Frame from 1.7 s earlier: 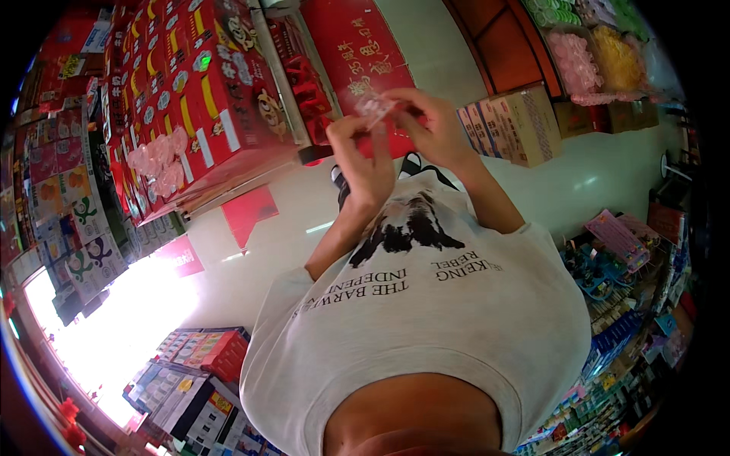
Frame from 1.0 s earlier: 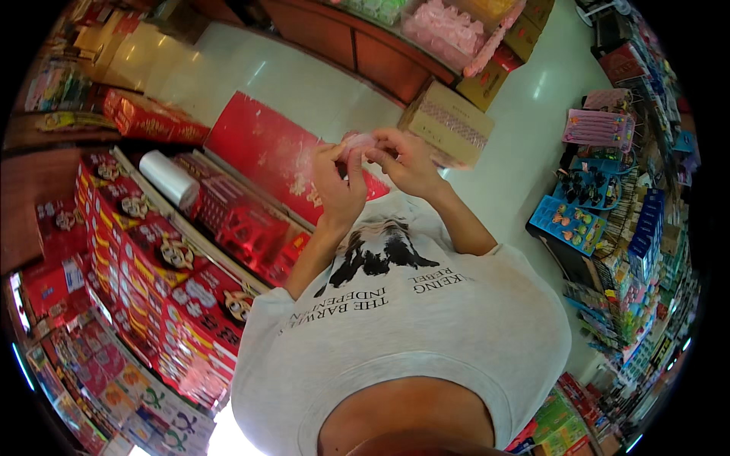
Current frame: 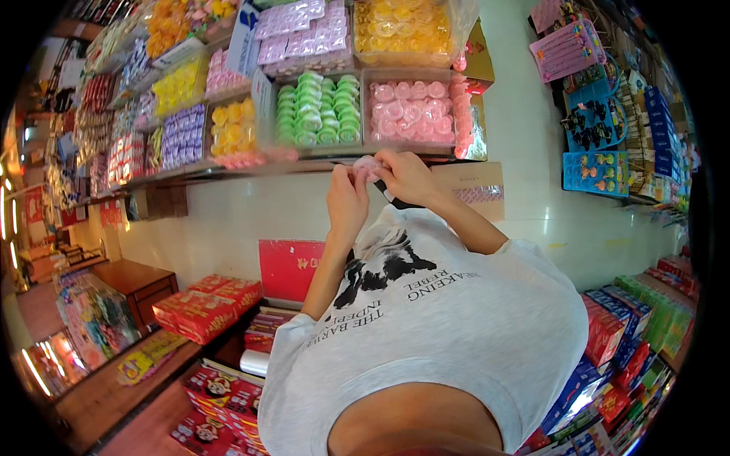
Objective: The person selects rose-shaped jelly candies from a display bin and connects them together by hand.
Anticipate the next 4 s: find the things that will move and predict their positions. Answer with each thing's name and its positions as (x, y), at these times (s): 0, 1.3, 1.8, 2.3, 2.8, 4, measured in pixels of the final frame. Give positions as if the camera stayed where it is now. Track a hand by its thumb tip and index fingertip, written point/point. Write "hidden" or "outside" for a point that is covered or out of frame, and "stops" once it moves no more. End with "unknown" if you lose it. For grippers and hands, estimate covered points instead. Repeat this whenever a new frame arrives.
pink rose-shaped jelly cup: (366, 168) (419, 158) hidden hidden hidden hidden
pair of pink rose-shaped jelly cups: (388, 439) (388, 439) (388, 439) (388, 439) (388, 439) (399, 397)
left hand: (366, 171)/(354, 175) (413, 181)/(404, 170) (408, 188)/(401, 186) (393, 242)/(390, 243) (412, 225)/(410, 223) (395, 351)/(389, 369)
right hand: (378, 170)/(381, 162) (422, 141)/(426, 134) (346, 129)/(345, 128) (364, 251)/(360, 249) (395, 283)/(392, 281) (418, 357)/(389, 355)

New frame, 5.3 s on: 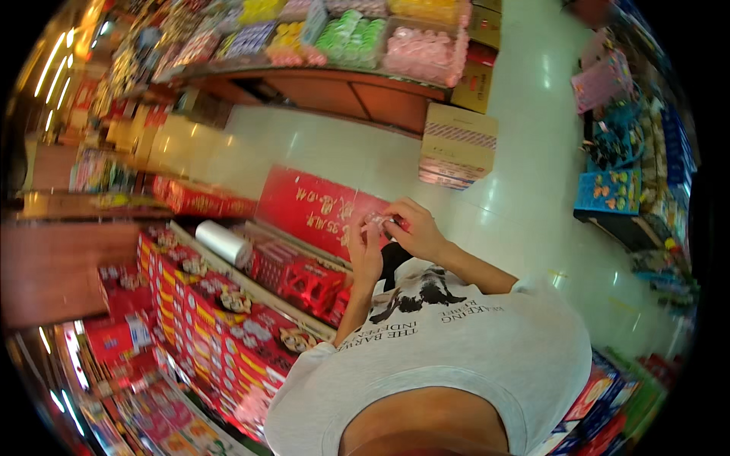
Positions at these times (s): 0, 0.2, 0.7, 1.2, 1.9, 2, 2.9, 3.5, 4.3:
pair of pink rose-shaped jelly cups: (376, 223) (423, 264) (429, 342) (413, 279) (384, 149) (381, 151) hidden hidden hidden
left hand: (371, 224)/(368, 213) (418, 260)/(417, 254) (414, 341)/(422, 335) (409, 279)/(405, 274) (393, 157)/(379, 154) (394, 171)/(379, 165) (412, 269)/(399, 265) (487, 366)/(474, 372) (521, 430)/(528, 425)
right hand: (389, 227)/(386, 216) (436, 262)/(434, 253) (432, 337)/(429, 331) (422, 274)/(421, 269) (400, 142)/(397, 133) (398, 144)/(395, 135) (392, 257)/(384, 249) (491, 374)/(487, 373) (521, 450)/(518, 448)

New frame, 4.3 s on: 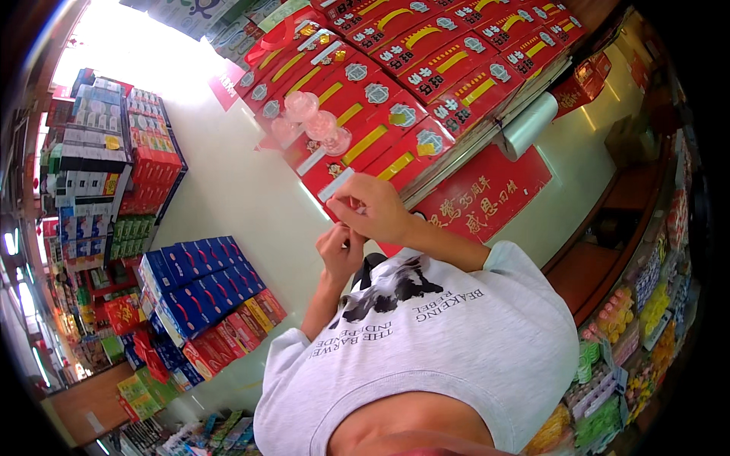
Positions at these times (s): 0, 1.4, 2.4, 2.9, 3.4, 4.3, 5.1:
pink rose-shaped jelly cup: (284, 130) (392, 444) (519, 408) (541, 388) (566, 364) hidden hidden
left hand: (358, 224)/(353, 238) (390, 440)/(389, 429) (518, 408)/(522, 396) (542, 381)/(545, 376) (563, 361)/(569, 360) (564, 332)/(567, 333) (521, 375)/(518, 368)
right hand: (337, 205)/(341, 200) (395, 437)/(394, 433) (519, 402)/(523, 397) (537, 383)/(539, 380) (560, 359)/(560, 356) (551, 354)/(550, 353) (537, 365)/(536, 362)

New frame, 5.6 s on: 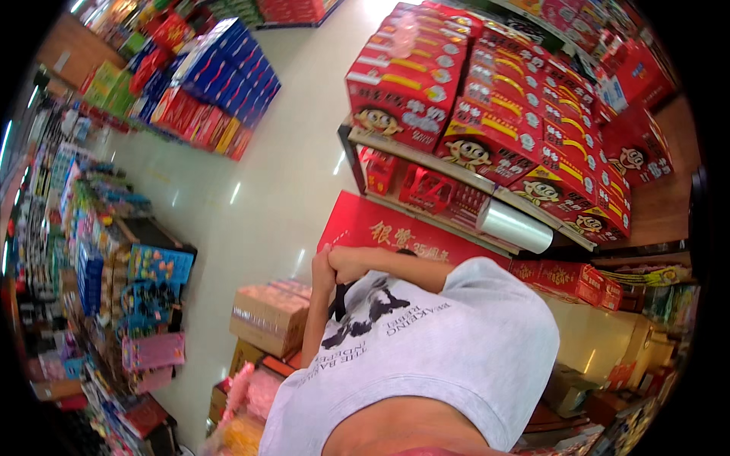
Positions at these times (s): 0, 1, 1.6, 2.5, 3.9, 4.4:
pink rose-shaped jelly cup: (408, 25) (408, 25) (411, 38) (374, 122) (287, 366) (286, 387)
left hand: (325, 244)/(337, 258) (419, 57)/(420, 60) (416, 55)/(407, 44) (384, 133)/(370, 129) (293, 359)/(290, 360) (293, 376)/(286, 385)
right hand: (344, 283)/(342, 279) (411, 82)/(406, 65) (416, 67)/(427, 49) (381, 131)/(379, 122) (286, 348)/(293, 337) (294, 374)/(283, 370)

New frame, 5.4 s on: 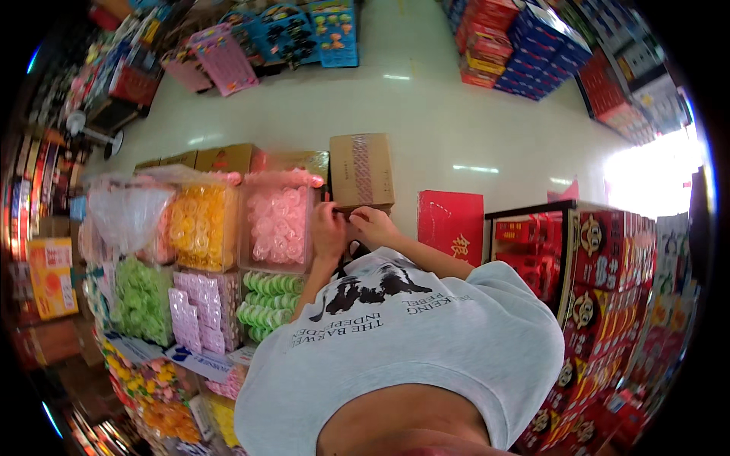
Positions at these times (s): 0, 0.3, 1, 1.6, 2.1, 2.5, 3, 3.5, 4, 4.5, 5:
pink rose-shaped jelly cup: hidden hidden (629, 217) (629, 217) (622, 224) (625, 227) (564, 240) (501, 266) (439, 259) (334, 260) (283, 250)
left hand: (341, 216)/(334, 204) (406, 226)/(411, 220) (494, 234)/(502, 227) (599, 228)/(611, 223) (601, 240)/(614, 224) (606, 245)/(618, 233) (540, 251)/(549, 230) (487, 271)/(488, 250) (443, 256)/(424, 241) (346, 253)/(325, 244) (300, 245)/(284, 240)
right hand: (353, 220)/(354, 216) (405, 220)/(402, 224) (502, 227)/(496, 229) (600, 226)/(603, 225) (599, 237)/(606, 235) (602, 239)/(612, 238) (538, 246)/(552, 233) (483, 268)/(488, 252) (433, 256)/(429, 240) (339, 258)/(334, 243) (297, 253)/(293, 236)

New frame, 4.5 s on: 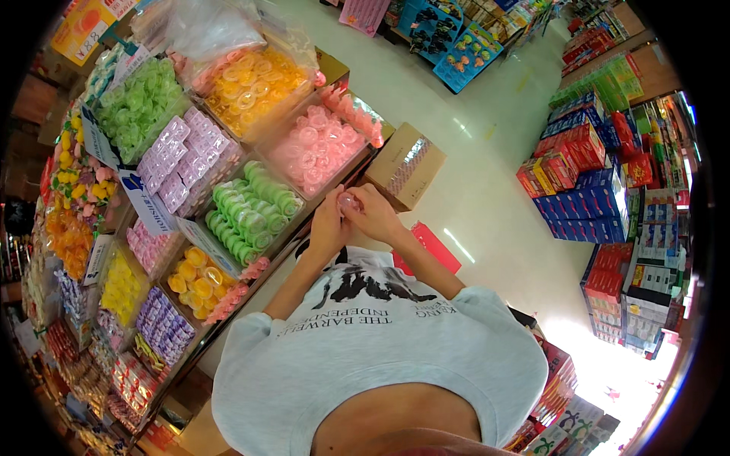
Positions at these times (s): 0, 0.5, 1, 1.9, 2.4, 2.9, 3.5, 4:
pink rose-shaped jelly cup: (348, 203) (301, 164) hidden hidden hidden hidden hidden hidden
left hand: (351, 210)/(343, 188) (310, 175)/(303, 160) (303, 161)/(299, 148) (414, 237)/(419, 236) (460, 292)/(459, 293) (532, 344)/(540, 341) (524, 350)/(542, 346) (518, 347)/(536, 343)
right hand: (344, 208)/(347, 194) (304, 179)/(310, 164) (308, 185)/(316, 177) (418, 235)/(418, 233) (465, 292)/(462, 290) (537, 349)/(538, 354) (529, 349)/(535, 349) (520, 343)/(528, 346)

